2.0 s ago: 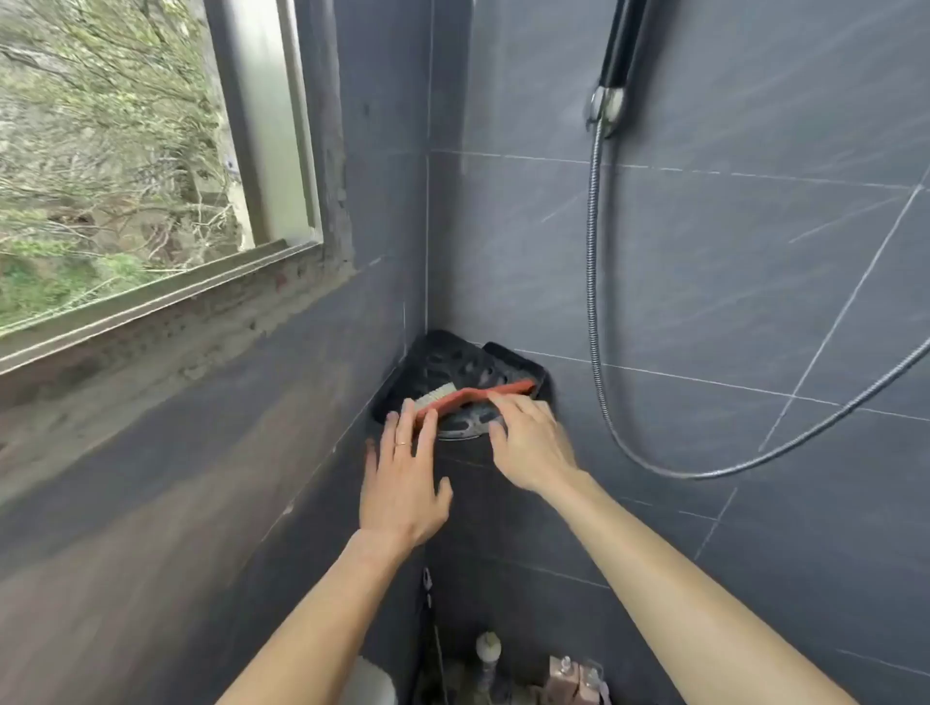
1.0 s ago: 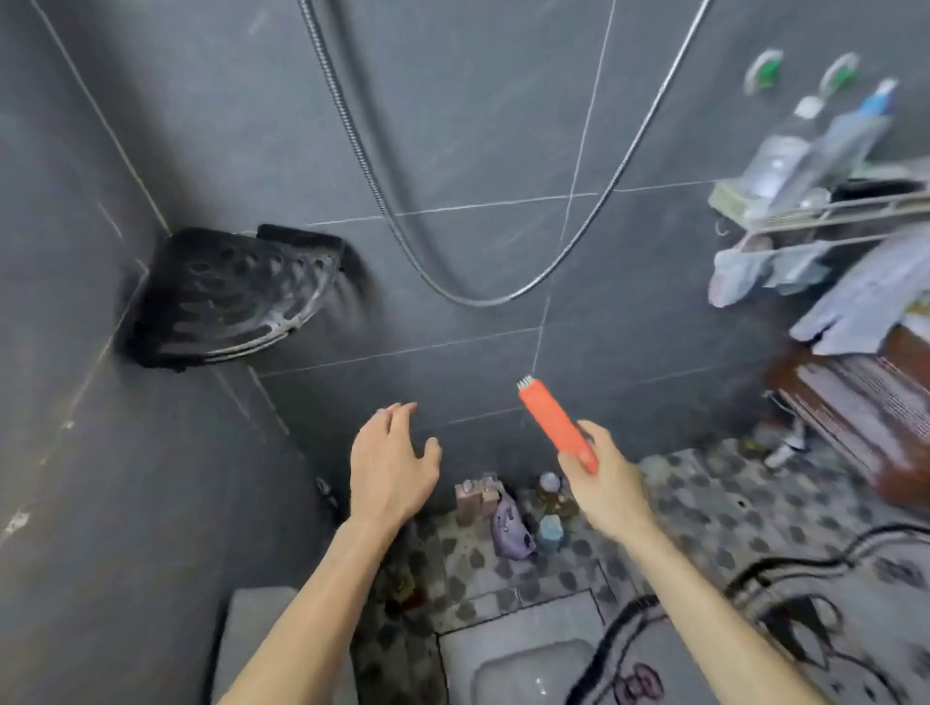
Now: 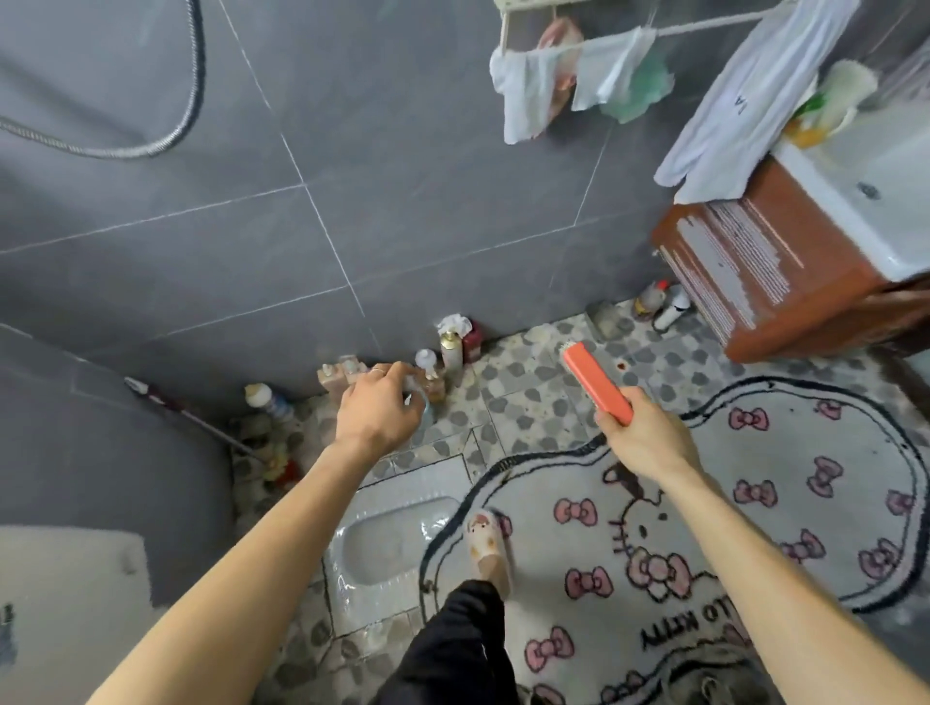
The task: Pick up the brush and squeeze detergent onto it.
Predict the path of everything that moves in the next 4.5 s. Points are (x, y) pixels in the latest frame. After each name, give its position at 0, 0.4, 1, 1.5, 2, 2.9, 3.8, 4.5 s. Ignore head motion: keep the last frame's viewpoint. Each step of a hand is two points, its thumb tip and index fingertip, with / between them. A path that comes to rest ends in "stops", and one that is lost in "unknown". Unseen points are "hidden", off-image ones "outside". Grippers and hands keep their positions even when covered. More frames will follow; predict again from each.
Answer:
orange scrub brush: (604, 390) (552, 275) (459, 260) (512, 328) (505, 377) (434, 427) (428, 417) (433, 427)
left hand: (416, 396)/(413, 372) (417, 328)/(410, 321) (407, 327)/(394, 338) (473, 345)/(475, 350) (488, 394)/(492, 390) (437, 420)/(432, 423) (433, 414)/(425, 415) (435, 421)/(431, 423)
right hand: (600, 409)/(608, 406) (556, 290)/(556, 283) (479, 270)/(475, 257) (514, 333)/(509, 333) (509, 365)/(524, 360) (395, 407)/(400, 409) stops

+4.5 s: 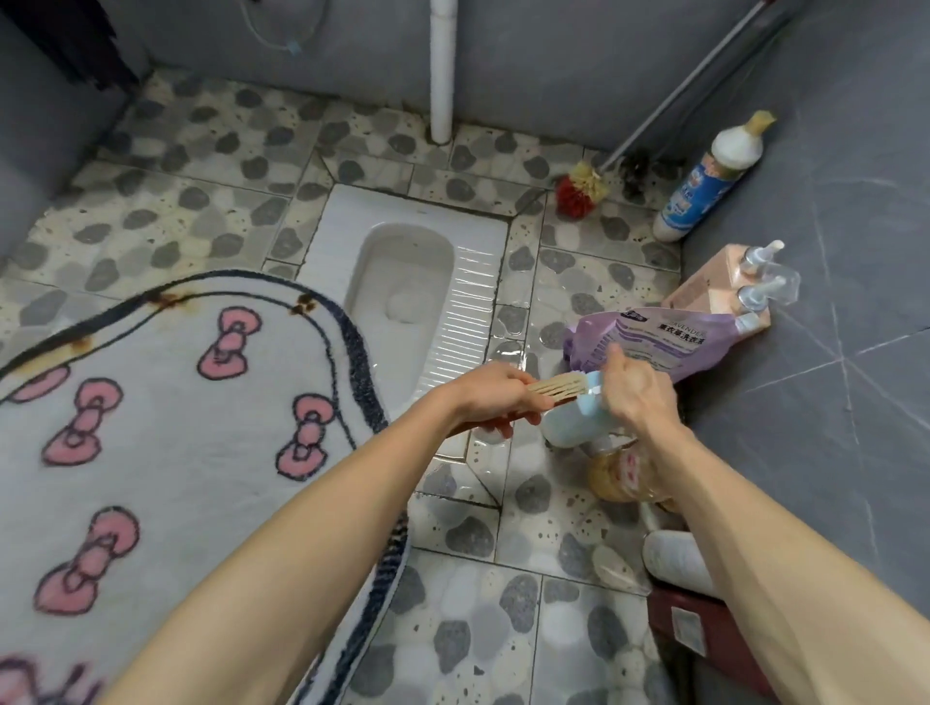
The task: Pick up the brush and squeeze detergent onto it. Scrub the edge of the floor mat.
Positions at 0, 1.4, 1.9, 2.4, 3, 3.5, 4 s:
orange scrub brush: (535, 397) (359, 550) (388, 530) (372, 506) (377, 592) (379, 539) (386, 479)
left hand: (547, 402)/(546, 398) (270, 591)/(246, 563) (346, 576)/(297, 532) (377, 564)/(312, 511) (373, 593)/(313, 514) (373, 594)/(311, 514) (362, 615)/(310, 527)
right hand: (619, 344)/(613, 370) (311, 500)/(312, 543) (343, 502)/(345, 503) (352, 502)/(349, 463) (358, 581)/(339, 542) (361, 525)/(335, 492) (366, 480)/(348, 448)

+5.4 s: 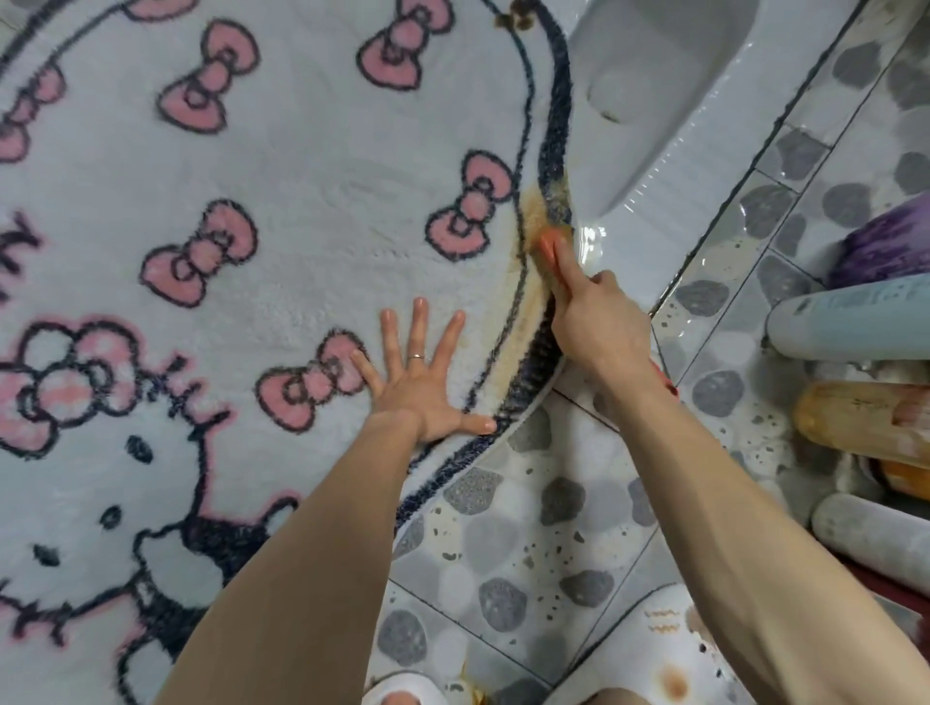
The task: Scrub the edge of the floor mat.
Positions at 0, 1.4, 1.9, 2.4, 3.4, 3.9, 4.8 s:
orange scrub brush: (578, 288) (510, 377) (515, 416) (544, 378) (558, 295) (513, 361) (503, 388)
left hand: (498, 430)/(455, 315) (418, 382)/(392, 332) stops
right hand: (555, 279)/(555, 230) (500, 371)/(500, 319) (505, 412)/(500, 358) (528, 364)/(510, 308) (542, 288)/(549, 239) (497, 365)/(497, 311) (482, 387)/(461, 336)

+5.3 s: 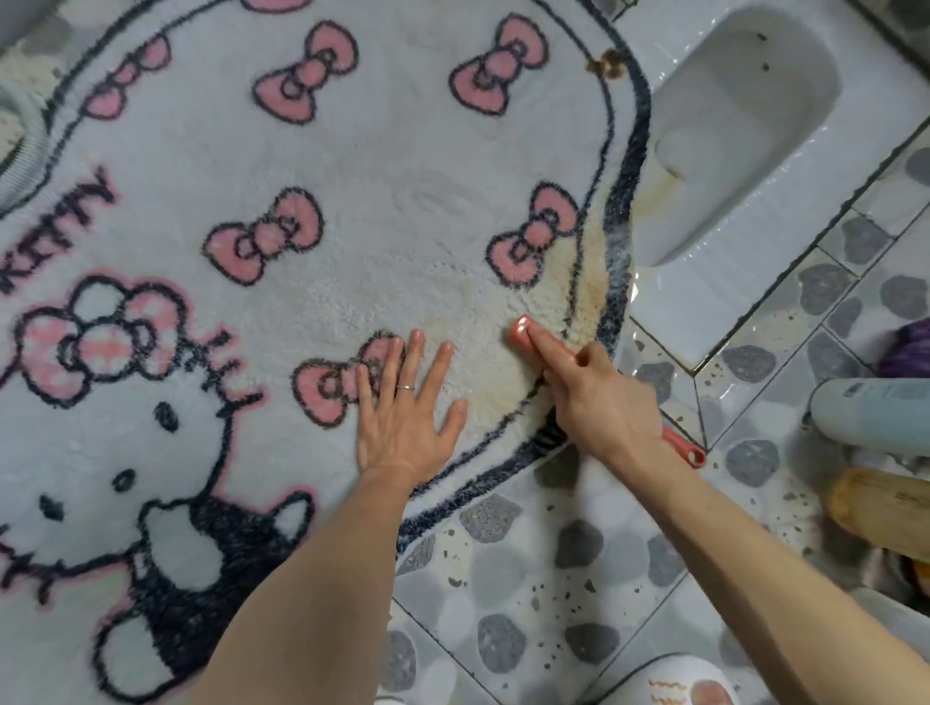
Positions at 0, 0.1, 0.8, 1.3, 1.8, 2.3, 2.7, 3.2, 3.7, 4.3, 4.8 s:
orange scrub brush: (578, 372) (592, 316) (578, 367) (615, 342) (590, 393) (568, 411) (587, 375) (584, 413) (602, 350) (586, 362) (558, 430)
left hand: (455, 397)/(435, 340) (458, 393)/(436, 337) (405, 386)/(382, 335) (406, 389)/(384, 338) (515, 350)/(496, 296) stops
right hand: (547, 355)/(536, 307) (581, 315)/(580, 264) (542, 343)/(533, 291) (593, 335)/(607, 288) (566, 388)/(581, 339) (547, 409)/(560, 355) (569, 374)/(578, 322) (565, 410)/(562, 353) (584, 327)/(590, 279) (573, 361)/(591, 312) (540, 434)/(556, 382)

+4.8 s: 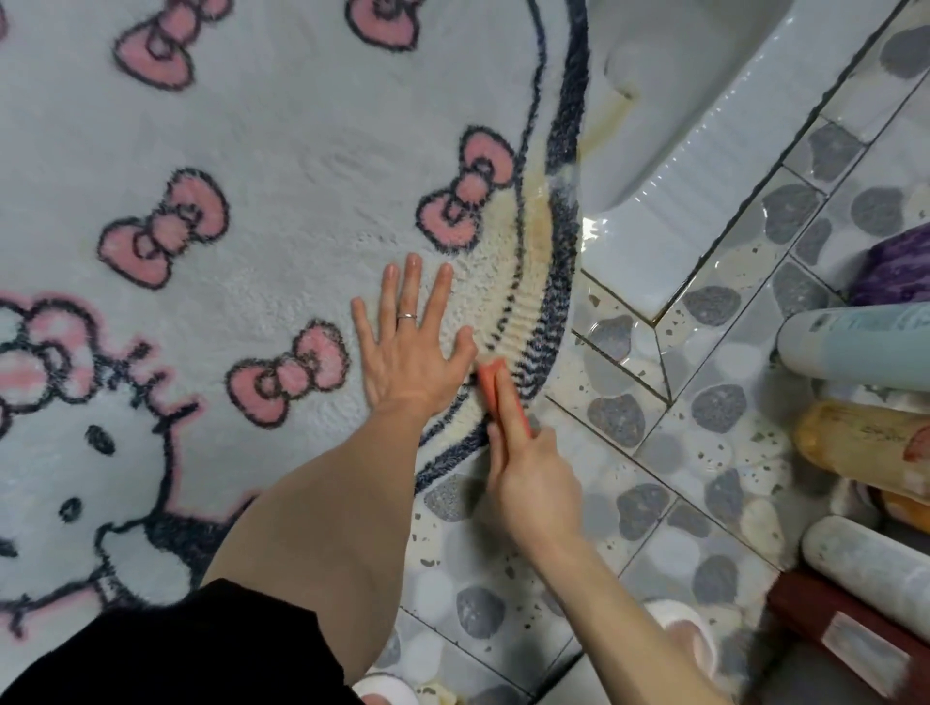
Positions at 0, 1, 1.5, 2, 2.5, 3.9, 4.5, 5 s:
orange scrub brush: (504, 410) (573, 274) (570, 211) (568, 182) (537, 250) (537, 381) (556, 234) (518, 362)
left hand: (462, 325)/(434, 264) (465, 325)/(437, 264) (453, 278)/(423, 217) (451, 275)/(421, 214) (452, 278)/(423, 215) (435, 316)/(409, 263) stops
right hand: (487, 416)/(497, 359) (554, 255)/(557, 205) (557, 197)/(559, 147) (553, 172)/(558, 123) (528, 247)/(536, 192) (496, 359)/(489, 305) (538, 228)/(548, 175) (500, 362)/(501, 309)

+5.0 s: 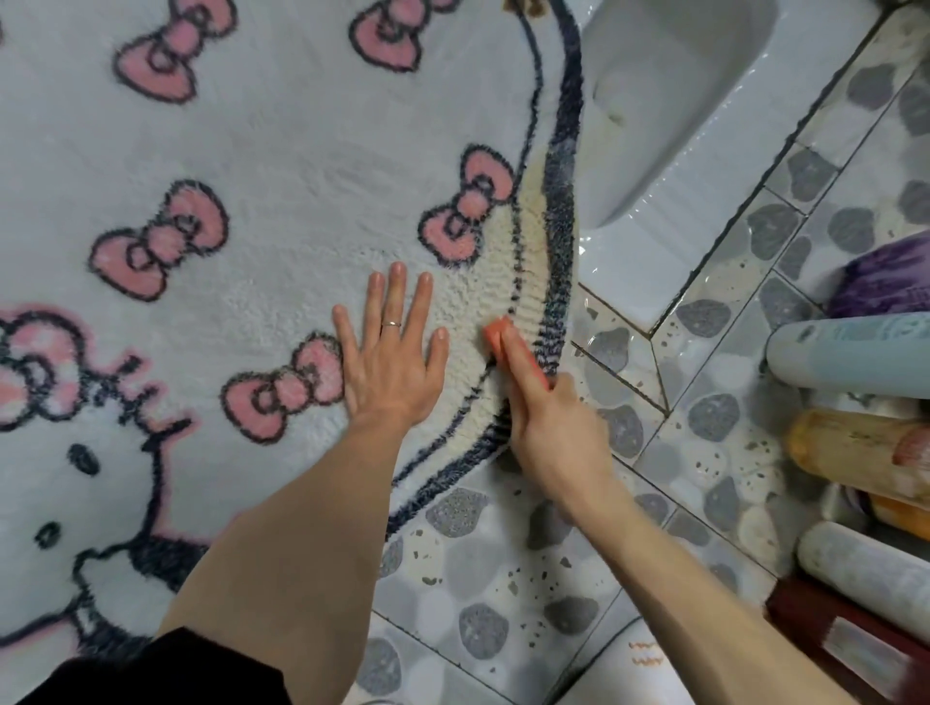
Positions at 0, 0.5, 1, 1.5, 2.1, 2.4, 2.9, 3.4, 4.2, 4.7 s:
orange scrub brush: (523, 372) (514, 429) (543, 407) (565, 344) (546, 322) (565, 223) (564, 199) (539, 218) (565, 191) (545, 251)
left hand: (436, 326)/(414, 272) (436, 325)/(413, 271) (437, 326)/(413, 270) (439, 325)/(416, 271) (449, 285)/(422, 224) stops
right hand: (505, 372)/(507, 319) (493, 424)/(487, 367) (507, 391)/(502, 337) (541, 333)/(542, 280) (520, 313)/(527, 259) (542, 212)/(550, 163) (556, 197)/(565, 148) (524, 204)/(532, 156) (556, 185)/(565, 138) (535, 246)/(543, 192)

